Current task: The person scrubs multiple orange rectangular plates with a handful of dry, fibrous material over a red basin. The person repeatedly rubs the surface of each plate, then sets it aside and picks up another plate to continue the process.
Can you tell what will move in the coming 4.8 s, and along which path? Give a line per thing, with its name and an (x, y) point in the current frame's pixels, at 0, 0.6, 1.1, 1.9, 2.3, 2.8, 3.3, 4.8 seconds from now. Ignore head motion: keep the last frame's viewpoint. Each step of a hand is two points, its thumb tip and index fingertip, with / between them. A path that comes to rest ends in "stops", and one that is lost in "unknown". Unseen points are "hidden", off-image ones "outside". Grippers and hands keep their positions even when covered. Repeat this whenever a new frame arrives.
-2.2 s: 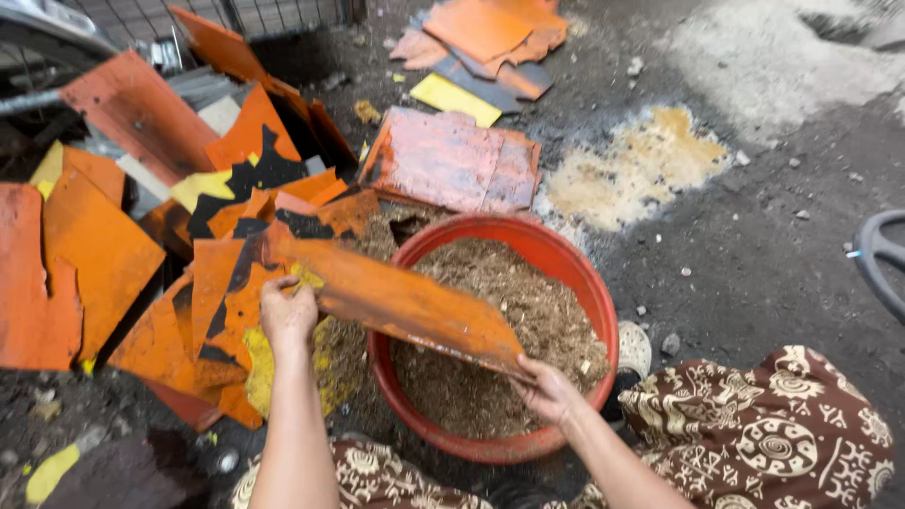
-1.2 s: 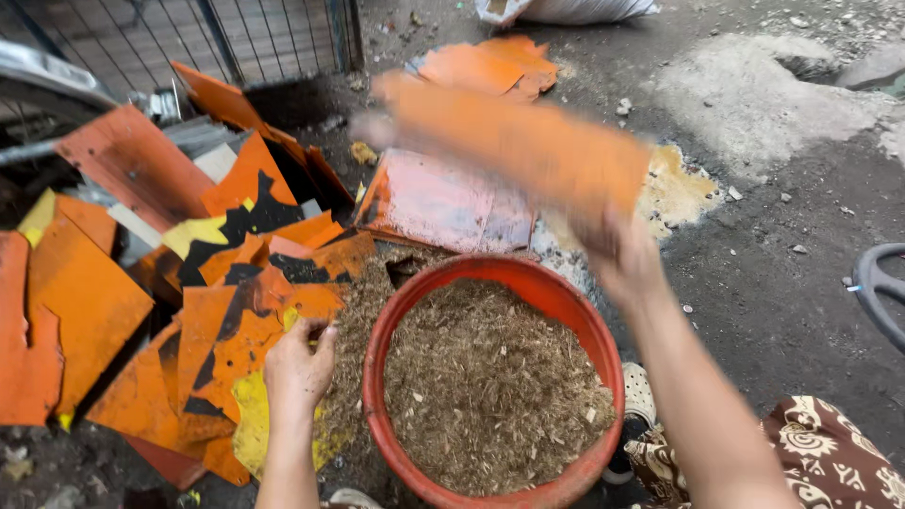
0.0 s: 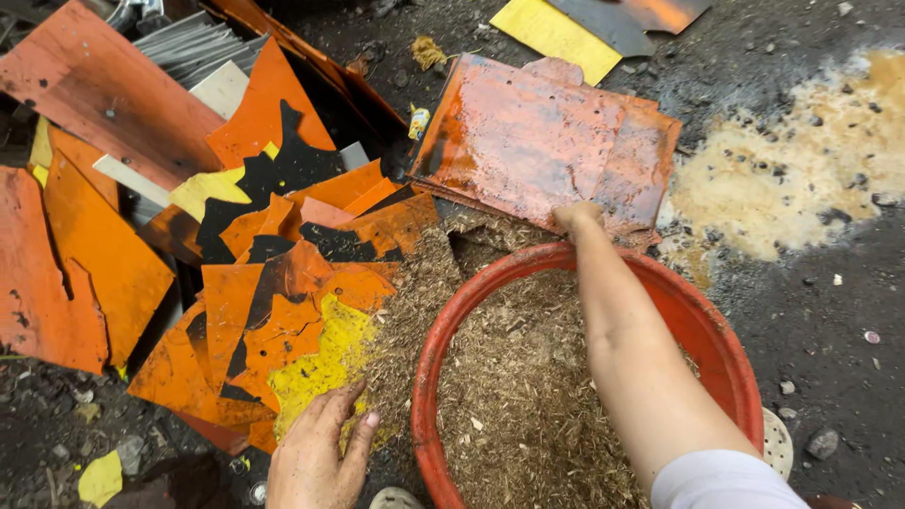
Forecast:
square orange plate with holes: (520, 141) (520, 141) (523, 142) (528, 136) (554, 202) (473, 336) (465, 475) (476, 381)
left hand: (371, 416)/(359, 376) (365, 421)/(352, 385) (370, 414)/(357, 376) (379, 396)/(368, 363) (377, 391)/(365, 361) (371, 417)/(359, 380) (389, 419)/(379, 380) (367, 411)/(348, 366)
right hand: (555, 211)/(581, 212) (585, 209)/(588, 208) (565, 224)/(578, 228) (577, 199)/(577, 201) (604, 274)/(603, 263) (572, 401)/(564, 391) (613, 441)/(620, 422) (677, 404)/(652, 337)

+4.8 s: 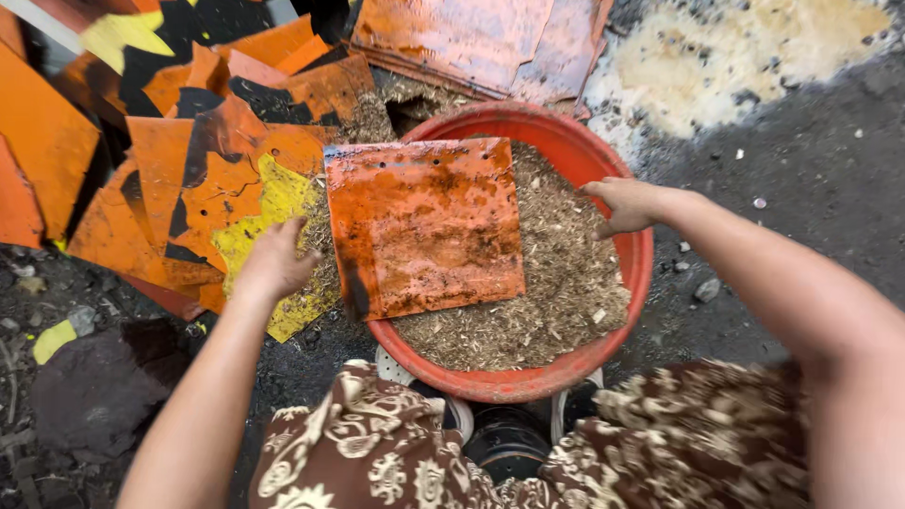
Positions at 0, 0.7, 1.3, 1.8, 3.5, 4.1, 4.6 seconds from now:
square orange plate with holes: (424, 226) (409, 188) (416, 186) (417, 191) (428, 184) (424, 188) (432, 192)
handful of brown fibrous sawdust: hidden (477, 207) (493, 212) (512, 137) (431, 217) (443, 235) (469, 151)
left hand: (322, 254)/(298, 214) (394, 259)/(330, 210) (397, 259)/(336, 210) stops
right hand: (595, 240)/(583, 187) (462, 236)/(481, 202) (469, 228)/(478, 204) (489, 137)/(498, 134) (426, 219)/(428, 213) (422, 237)/(426, 218) (453, 156)/(452, 157)

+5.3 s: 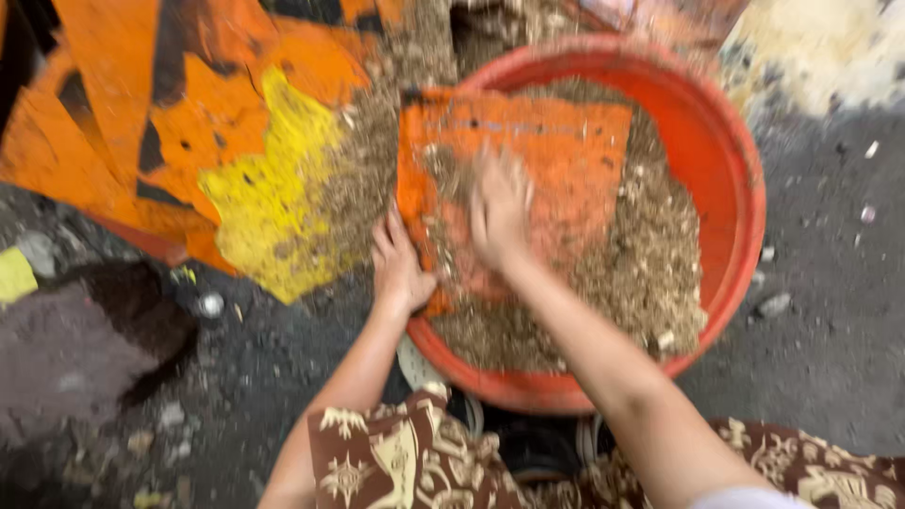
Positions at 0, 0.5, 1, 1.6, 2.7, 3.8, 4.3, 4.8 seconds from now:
square orange plate with holes: (509, 198) (519, 207) (516, 223) (512, 226) (511, 226) (520, 223) (528, 230) (528, 221)
handful of brown fibrous sawdust: (488, 177) (454, 192) (463, 179) (604, 159) (650, 174) (509, 165) (508, 233) (516, 229)
left hand: (446, 282)/(386, 215) (447, 288)/(395, 216) (445, 290)/(397, 216) (448, 283)/(397, 209) (447, 279)/(399, 203) (452, 286)/(410, 209) stops
right hand: (483, 229)/(482, 178) (435, 232)/(441, 219) (438, 202)/(438, 188) (574, 129)/(578, 136) (613, 155)/(621, 158) (514, 171)/(512, 170) (510, 230)/(514, 225) (514, 218)/(514, 224)

